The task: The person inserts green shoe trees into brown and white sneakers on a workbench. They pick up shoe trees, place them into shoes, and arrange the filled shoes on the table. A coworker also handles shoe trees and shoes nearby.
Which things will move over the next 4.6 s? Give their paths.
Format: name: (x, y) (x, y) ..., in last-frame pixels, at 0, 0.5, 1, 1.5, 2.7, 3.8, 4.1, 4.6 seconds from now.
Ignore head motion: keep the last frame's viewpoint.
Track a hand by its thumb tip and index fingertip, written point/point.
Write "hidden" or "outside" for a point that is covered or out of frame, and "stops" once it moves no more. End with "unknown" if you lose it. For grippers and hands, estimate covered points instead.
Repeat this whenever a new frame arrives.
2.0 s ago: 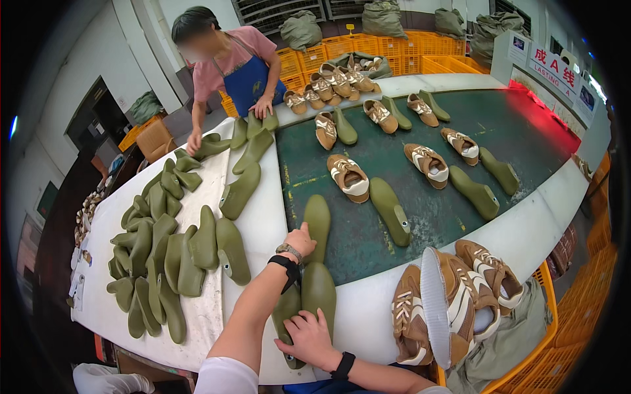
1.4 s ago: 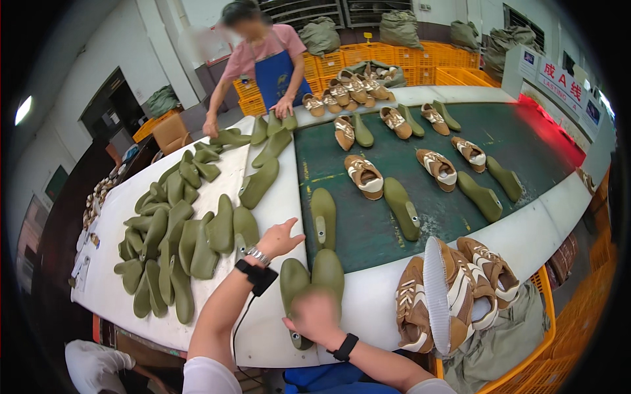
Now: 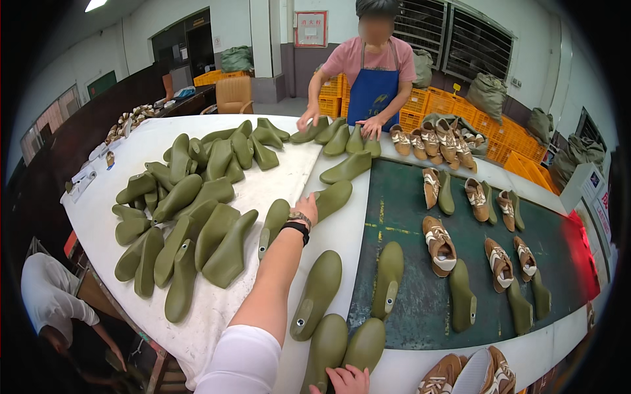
green shoe last: (330, 200) (301, 251) (291, 261) (294, 261) (286, 261) stops
green shoe last: (273, 227) (273, 227) (274, 233) (269, 250) (262, 255) stops
brown and white sneaker: (475, 376) (475, 376) (475, 376) (475, 376) (448, 388) (408, 255) (376, 237) (384, 229)
left hand: (311, 208)/(310, 201) (289, 261)/(284, 256) (286, 252)/(273, 251) (281, 287)/(268, 267) outside/(320, 374) outside/(325, 381) outside/(324, 384) outside/(323, 380)
right hand: (314, 387)/(330, 371) (313, 378)/(328, 366) (306, 372)/(322, 361) (306, 365)/(322, 353) outside (408, 291)/(409, 265) (373, 255)/(373, 240) (368, 348)/(362, 325)

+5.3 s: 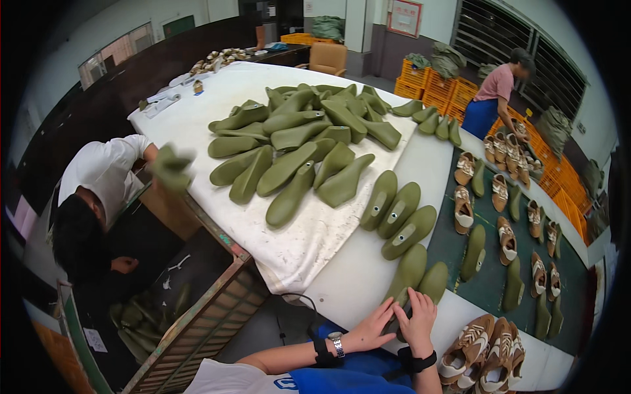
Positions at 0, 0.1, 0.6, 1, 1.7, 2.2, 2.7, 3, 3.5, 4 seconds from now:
left hand: (393, 335)/(396, 302) (391, 338)/(392, 303) (382, 330)/(380, 300) (387, 323)/(389, 304) (377, 329)/(376, 299) (376, 328)/(376, 297) (377, 329)/(377, 297) (378, 329)/(379, 298) outside outside
right hand: (395, 309)/(410, 291) (393, 306)/(409, 289) (387, 301)/(403, 286) stops

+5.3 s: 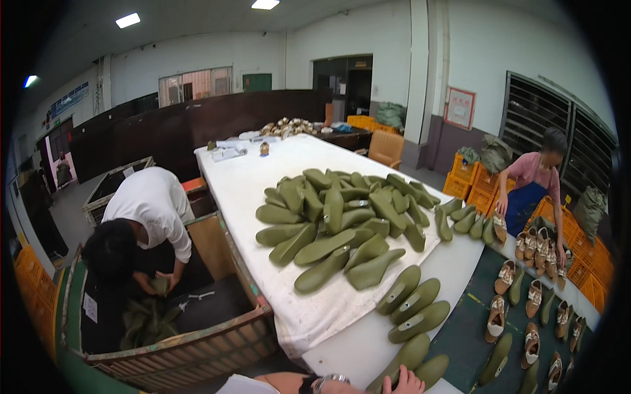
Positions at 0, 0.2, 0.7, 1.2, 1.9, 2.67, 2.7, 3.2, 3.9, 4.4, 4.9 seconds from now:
green shoe last: (430, 371) (430, 371) (430, 371) (431, 369) (443, 342) (482, 325) stops
brown and white sneaker: outside outside outside outside outside (443, 385) (443, 386) (437, 381) (438, 386) (433, 364) (418, 369)
left hand: outside (397, 384)/(414, 372) (420, 314)/(414, 292) (410, 302)/(411, 289) (410, 301)/(412, 289) (407, 300)/(410, 287) (407, 300)/(410, 287) (406, 297)/(409, 285) (406, 296)/(409, 284) (435, 353)/(439, 338) (434, 354)/(429, 352)
right hand: (387, 377)/(404, 365) (383, 380)/(399, 368) (379, 377)/(396, 366) (384, 386)/(402, 374) (439, 348)/(439, 342) (446, 386)/(453, 381) (445, 393)/(451, 390) outside outside outside outside

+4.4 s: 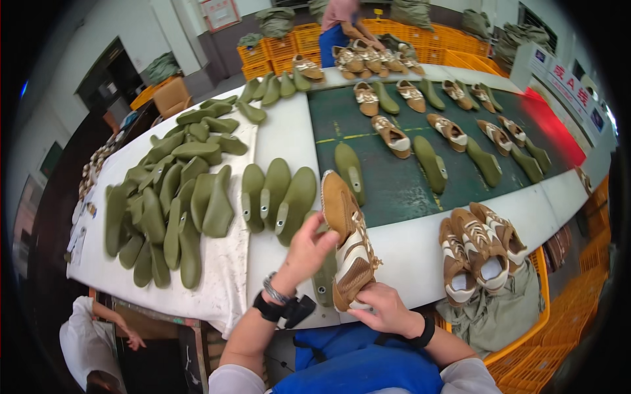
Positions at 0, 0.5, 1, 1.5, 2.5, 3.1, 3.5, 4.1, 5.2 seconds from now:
green shoe last: hidden hidden hidden hidden (334, 124) (334, 124) (334, 124) (343, 129) (399, 192)
brown and white sneaker: (348, 241) (341, 260) (330, 259) (337, 277) (353, 166) (335, 176) (333, 167) (340, 166) (340, 166)
left hand: (335, 233)/(327, 213) (334, 238)/(329, 237) (316, 239)/(318, 230) (315, 240)/(320, 241) (343, 276)/(337, 265) (339, 283)/(334, 269) (339, 282)/(334, 268) (339, 293)/(338, 284) (329, 271)/(328, 264)
right hand: (352, 312)/(354, 299) (348, 331)/(350, 318) (349, 328)/(350, 317) (383, 320)/(378, 310) (374, 159)/(383, 165) (334, 189)/(341, 186) (349, 191)/(339, 167) (344, 134)/(337, 128) (397, 183)/(404, 187)

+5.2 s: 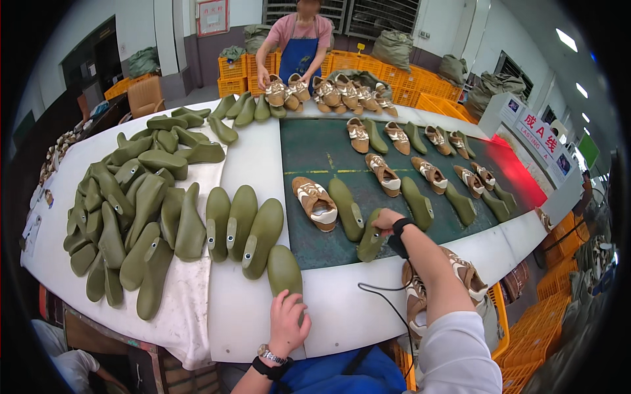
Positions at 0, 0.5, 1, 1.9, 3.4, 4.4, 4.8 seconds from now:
green shoe last: (374, 234) (363, 261) (307, 296) stops
brown and white sneaker: (275, 91) (275, 91) (275, 91) (275, 91) (234, 144) (356, 285) (366, 286)
brown and white sneaker: (299, 88) (299, 88) (299, 88) (299, 88) (269, 152) (322, 235) (327, 238)
brown and white sneaker: hidden hidden hidden (201, 201) (220, 183) (335, 339) (338, 329)
brown and white sneaker: hidden hidden hidden (232, 202) (247, 178) (377, 302) (372, 317)
right hand: (373, 225)/(378, 230) (361, 270)/(364, 248) (331, 234)/(330, 220) (342, 217)/(345, 198) (255, 163)/(261, 157) (395, 304)/(383, 295) (355, 330)/(356, 311)

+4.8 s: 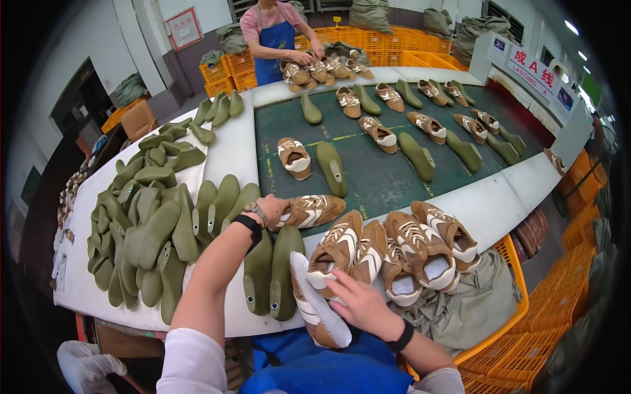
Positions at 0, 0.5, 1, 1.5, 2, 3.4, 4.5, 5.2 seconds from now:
green shoe last: (286, 272) (286, 272) (286, 272) (286, 272) (286, 272) (286, 272) (284, 259) (294, 191)
brown and white sneaker: (334, 253) (356, 258) (377, 257) (375, 258) (375, 258) (341, 261) (332, 261) (332, 261)
brown and white sneaker: (309, 211) (308, 219) (309, 219) (310, 218) (262, 191) hidden hidden hidden
brown and white sneaker: (317, 303) (317, 303) (317, 303) (312, 302) (320, 270) (316, 261) (310, 272) (310, 272)
left hand: (279, 219)/(286, 207) (270, 226)/(271, 222) (268, 232)/(268, 228) (270, 228)/(268, 226) (255, 214)/(249, 206) (352, 307)/(331, 267) (280, 312)/(283, 289) (311, 219)/(303, 208)
right hand: (335, 303)/(329, 281) (353, 311)/(357, 289) (392, 300)/(396, 281) (333, 351)/(333, 321) (341, 311)/(342, 292) (473, 247)/(472, 243) (364, 328)/(363, 320) (382, 321)/(391, 310)

